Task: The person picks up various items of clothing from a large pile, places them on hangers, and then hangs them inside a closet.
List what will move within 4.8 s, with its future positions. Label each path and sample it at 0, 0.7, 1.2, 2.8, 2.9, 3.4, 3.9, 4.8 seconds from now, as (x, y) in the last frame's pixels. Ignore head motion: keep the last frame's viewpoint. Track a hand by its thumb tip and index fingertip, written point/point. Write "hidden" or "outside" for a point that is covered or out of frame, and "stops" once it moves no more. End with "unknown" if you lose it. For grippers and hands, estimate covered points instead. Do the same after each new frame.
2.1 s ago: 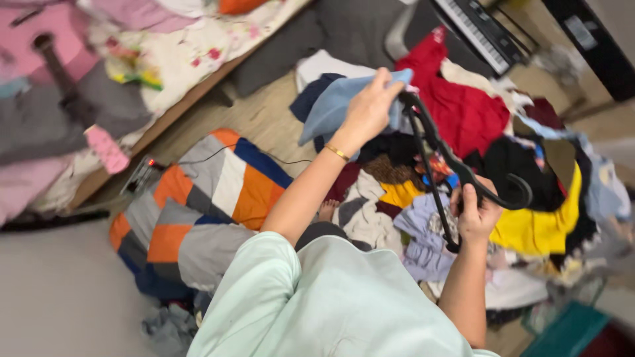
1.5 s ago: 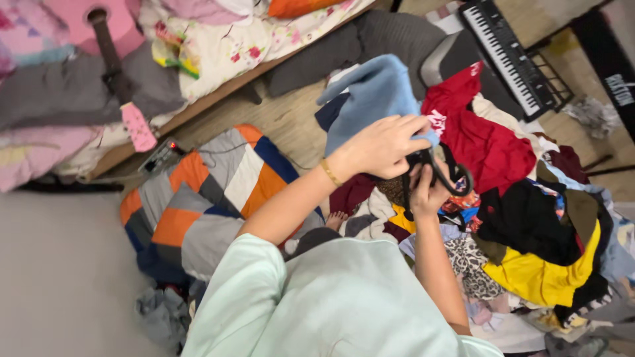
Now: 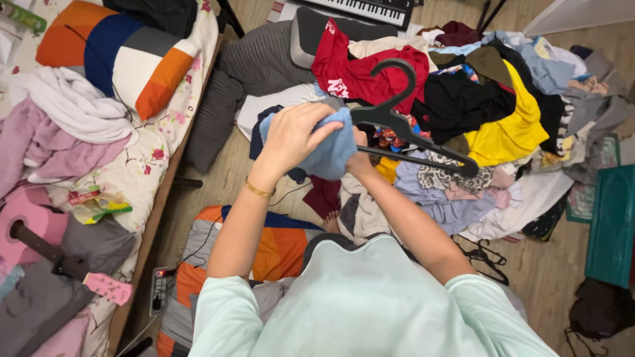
light blue knit cardigan: (325, 149) (331, 160) (423, 125) (229, 91) (216, 74) (157, 82) (112, 99) (122, 75)
black plastic hanger: (387, 121) (357, 127) (364, 89) (253, 43) (230, 35) (153, 49) (114, 72) (121, 47)
left hand: (340, 126)/(330, 115) (318, 127)/(313, 117) (333, 100)/(324, 95) (201, 96)/(176, 89) (185, 103)/(154, 94) (142, 111)/(136, 106) (107, 106)/(109, 111) (123, 79)/(126, 80)
right hand: (335, 139)/(339, 129) (418, 140)/(412, 135) (405, 161)/(409, 154) (257, 21)/(271, 8) (242, 14)/outside (176, 29)/(182, 15) (118, 53)/(123, 40) (143, 74)/(135, 70)

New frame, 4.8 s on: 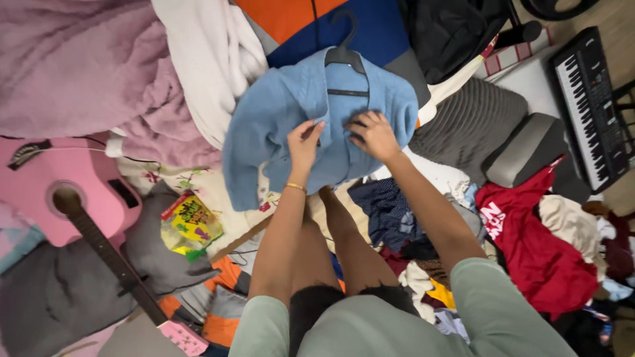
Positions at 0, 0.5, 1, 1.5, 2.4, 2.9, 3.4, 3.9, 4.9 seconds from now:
left hand: (322, 125)/(321, 122) (332, 124)/(333, 116) (332, 127)/(333, 121) (333, 129)/(331, 120) (327, 133)/(315, 121) (314, 144)/(311, 135) (315, 165)/(310, 162) (316, 166)/(318, 162) (305, 172)/(301, 167)
right hand: (353, 141)/(347, 129) (344, 131)/(352, 125) (339, 126)/(344, 123) (342, 125)/(341, 123) (346, 137)/(348, 134) (337, 162)/(340, 155) (323, 163)/(325, 161) (326, 161)/(327, 156) (325, 174)/(328, 167)

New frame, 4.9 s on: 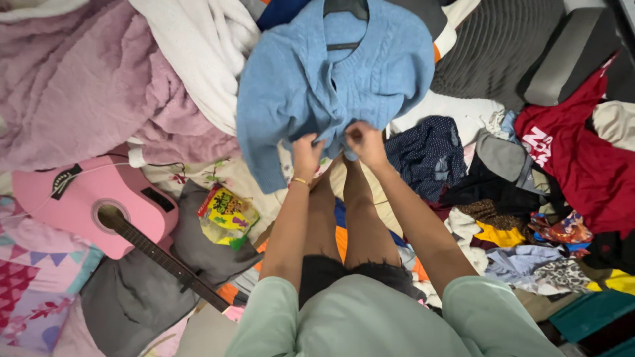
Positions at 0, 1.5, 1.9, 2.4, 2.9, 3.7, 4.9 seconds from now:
left hand: (326, 138)/(320, 134) (339, 145)/(334, 143) (337, 142)/(336, 140) (306, 135)/(302, 140) (306, 142)/(303, 140) (332, 140)/(331, 138) (331, 140)/(328, 136)
right hand: (347, 136)/(349, 128) (343, 140)/(344, 138) (347, 132)/(344, 134) (335, 134)/(338, 124) (339, 138)/(341, 131) (338, 144)/(344, 133) (334, 140)/(337, 134)

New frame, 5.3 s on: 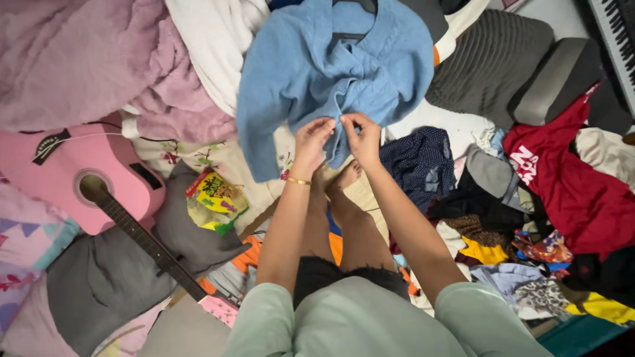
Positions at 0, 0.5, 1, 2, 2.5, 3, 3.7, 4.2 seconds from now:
left hand: (332, 124)/(332, 120) (334, 146)/(334, 144) (335, 150)/(335, 147) (343, 155)/(340, 151) (344, 158)/(345, 150) (346, 154)/(342, 150) (328, 150)/(324, 148) (310, 103)/(310, 96)
right hand: (343, 118)/(344, 118) (342, 137)/(352, 121) (354, 146)/(354, 138) (355, 148)/(369, 142) (352, 147)/(373, 141) (350, 153)/(358, 152) (364, 122)/(377, 103) (367, 28)/(376, 7)

